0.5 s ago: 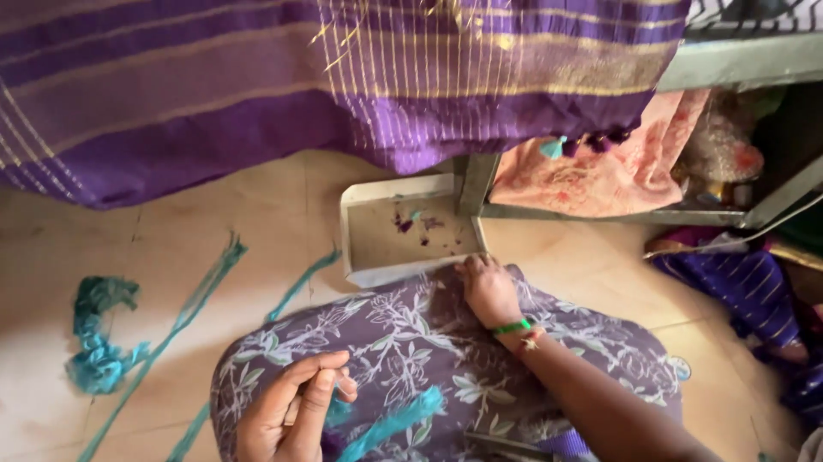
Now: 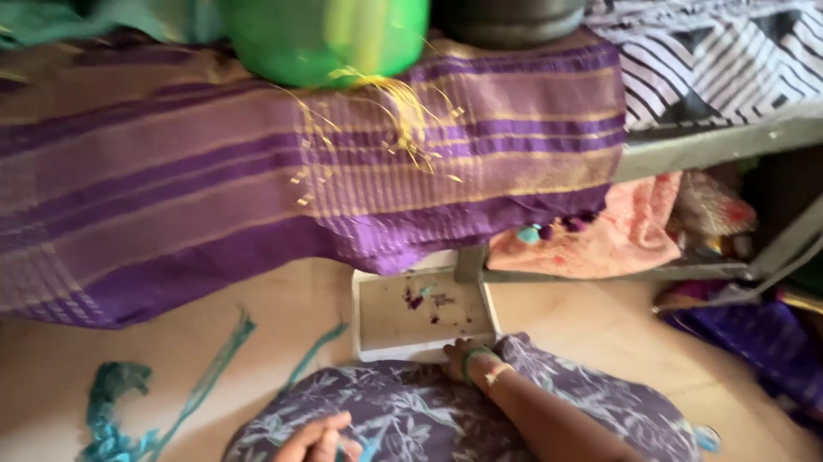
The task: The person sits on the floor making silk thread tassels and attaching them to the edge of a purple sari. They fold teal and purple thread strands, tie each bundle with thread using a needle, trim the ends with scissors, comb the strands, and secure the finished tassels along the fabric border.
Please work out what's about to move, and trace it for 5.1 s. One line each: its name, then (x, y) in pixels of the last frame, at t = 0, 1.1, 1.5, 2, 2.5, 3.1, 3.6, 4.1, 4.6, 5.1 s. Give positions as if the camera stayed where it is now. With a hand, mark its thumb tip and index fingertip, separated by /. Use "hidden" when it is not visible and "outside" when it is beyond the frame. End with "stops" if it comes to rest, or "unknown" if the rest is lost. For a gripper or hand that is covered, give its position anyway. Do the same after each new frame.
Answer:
teal silk thread bundle: hidden (697, 353) (612, 380) (607, 375) (604, 378) (605, 394) (598, 411) (604, 415) (601, 407) (603, 407)
purple plastic comb: outside outside outside outside outside outside (610, 373) (701, 363) (651, 366) (580, 409)
right hand: (443, 369)/(445, 348) outside outside outside outside outside (646, 418)/(652, 421) (702, 425)/(702, 419) (667, 445)/(661, 433) (664, 450)/(660, 432)

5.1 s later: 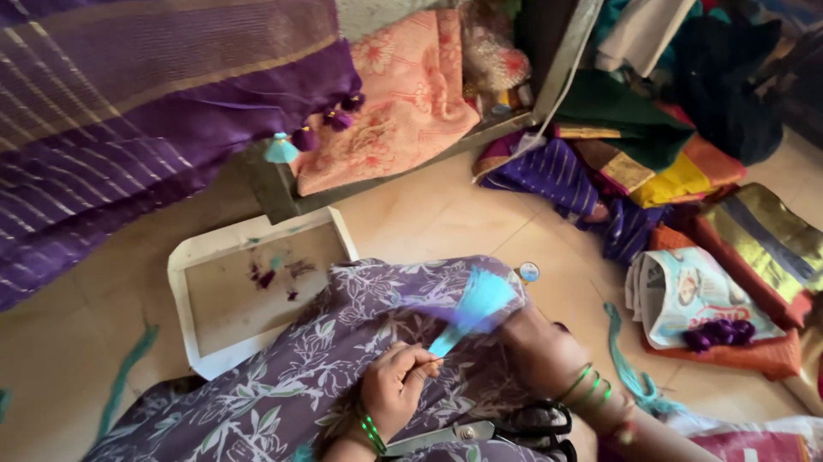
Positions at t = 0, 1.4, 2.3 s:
teal silk thread bundle: (473, 308) (470, 321) (365, 370)
purple plastic comb: (457, 316) (522, 267) hidden
left hand: (433, 363)/(434, 361) (433, 367)/(433, 366) (369, 312)/(366, 305)
right hand: (531, 316)/(525, 302) (549, 317)/(546, 307) (540, 352)/(522, 329)

